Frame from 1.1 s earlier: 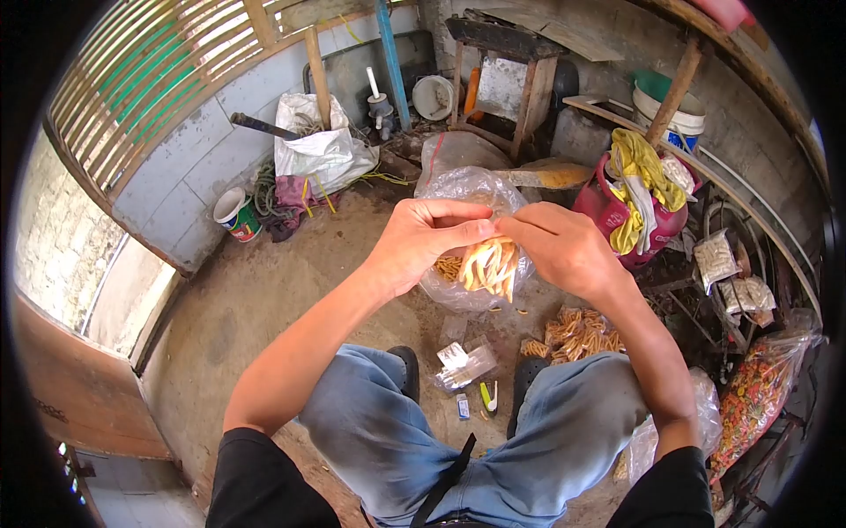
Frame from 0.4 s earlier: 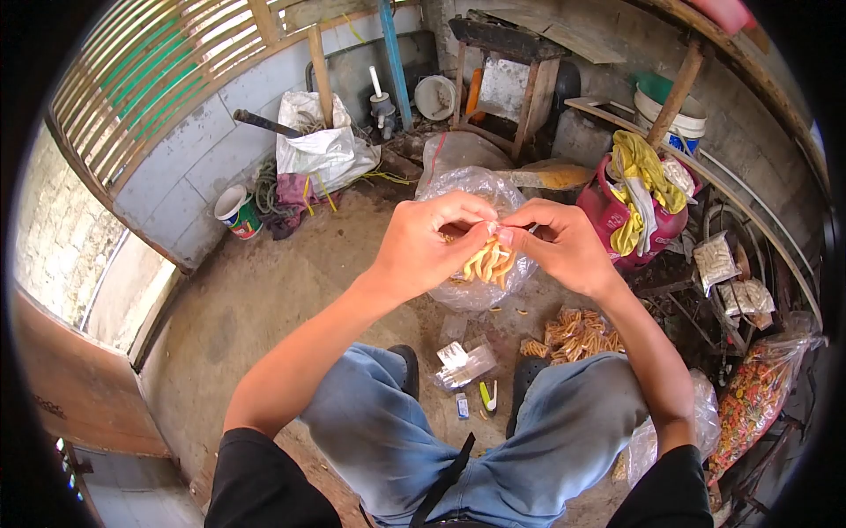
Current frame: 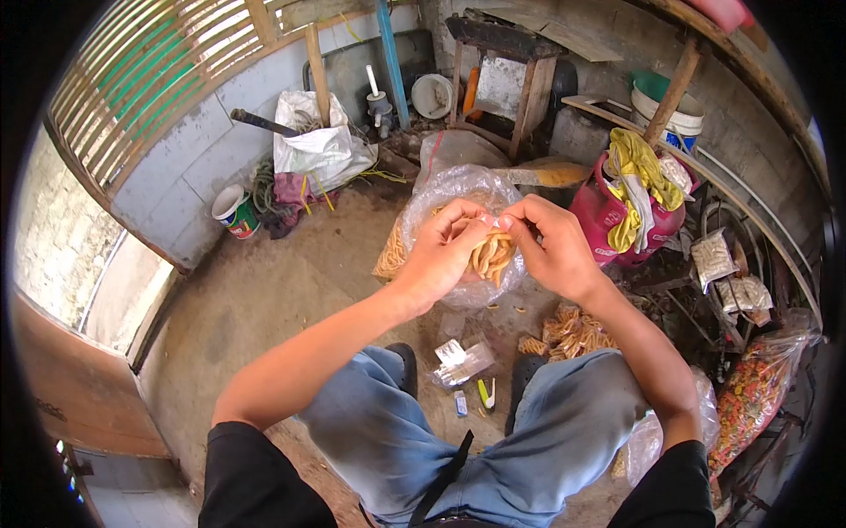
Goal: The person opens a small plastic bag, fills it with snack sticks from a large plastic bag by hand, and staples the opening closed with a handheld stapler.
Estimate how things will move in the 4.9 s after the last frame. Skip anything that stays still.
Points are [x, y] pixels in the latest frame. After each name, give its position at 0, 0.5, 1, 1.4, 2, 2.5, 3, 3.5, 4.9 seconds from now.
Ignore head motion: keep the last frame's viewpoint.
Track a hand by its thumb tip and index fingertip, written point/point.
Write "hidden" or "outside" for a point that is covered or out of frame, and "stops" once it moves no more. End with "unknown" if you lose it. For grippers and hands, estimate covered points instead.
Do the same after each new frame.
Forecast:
small clear bag of snack sticks: [492, 252] [466, 242] [447, 240] [444, 238] [471, 248] [470, 258] [474, 261] [478, 263] [520, 271]
lime green and white stapler: [486, 393] [486, 393] [485, 388] [486, 386] [539, 226] [530, 262] [519, 270] [515, 270] [547, 275]
left hand: [491, 220]/[493, 225] [465, 213]/[464, 217] [437, 218]/[439, 214] [440, 218]/[446, 217] [480, 235]/[478, 229] [483, 247]/[479, 241] [485, 255]/[484, 251] [487, 257]/[488, 252] [521, 252]/[517, 253]
right hand: [508, 223]/[510, 222] [499, 209]/[499, 218] [475, 400]/[491, 372] [484, 393]/[494, 368] [562, 195]/[517, 219] [514, 282]/[512, 240] [500, 293]/[505, 258] [498, 287]/[508, 261] [523, 279]/[523, 276]

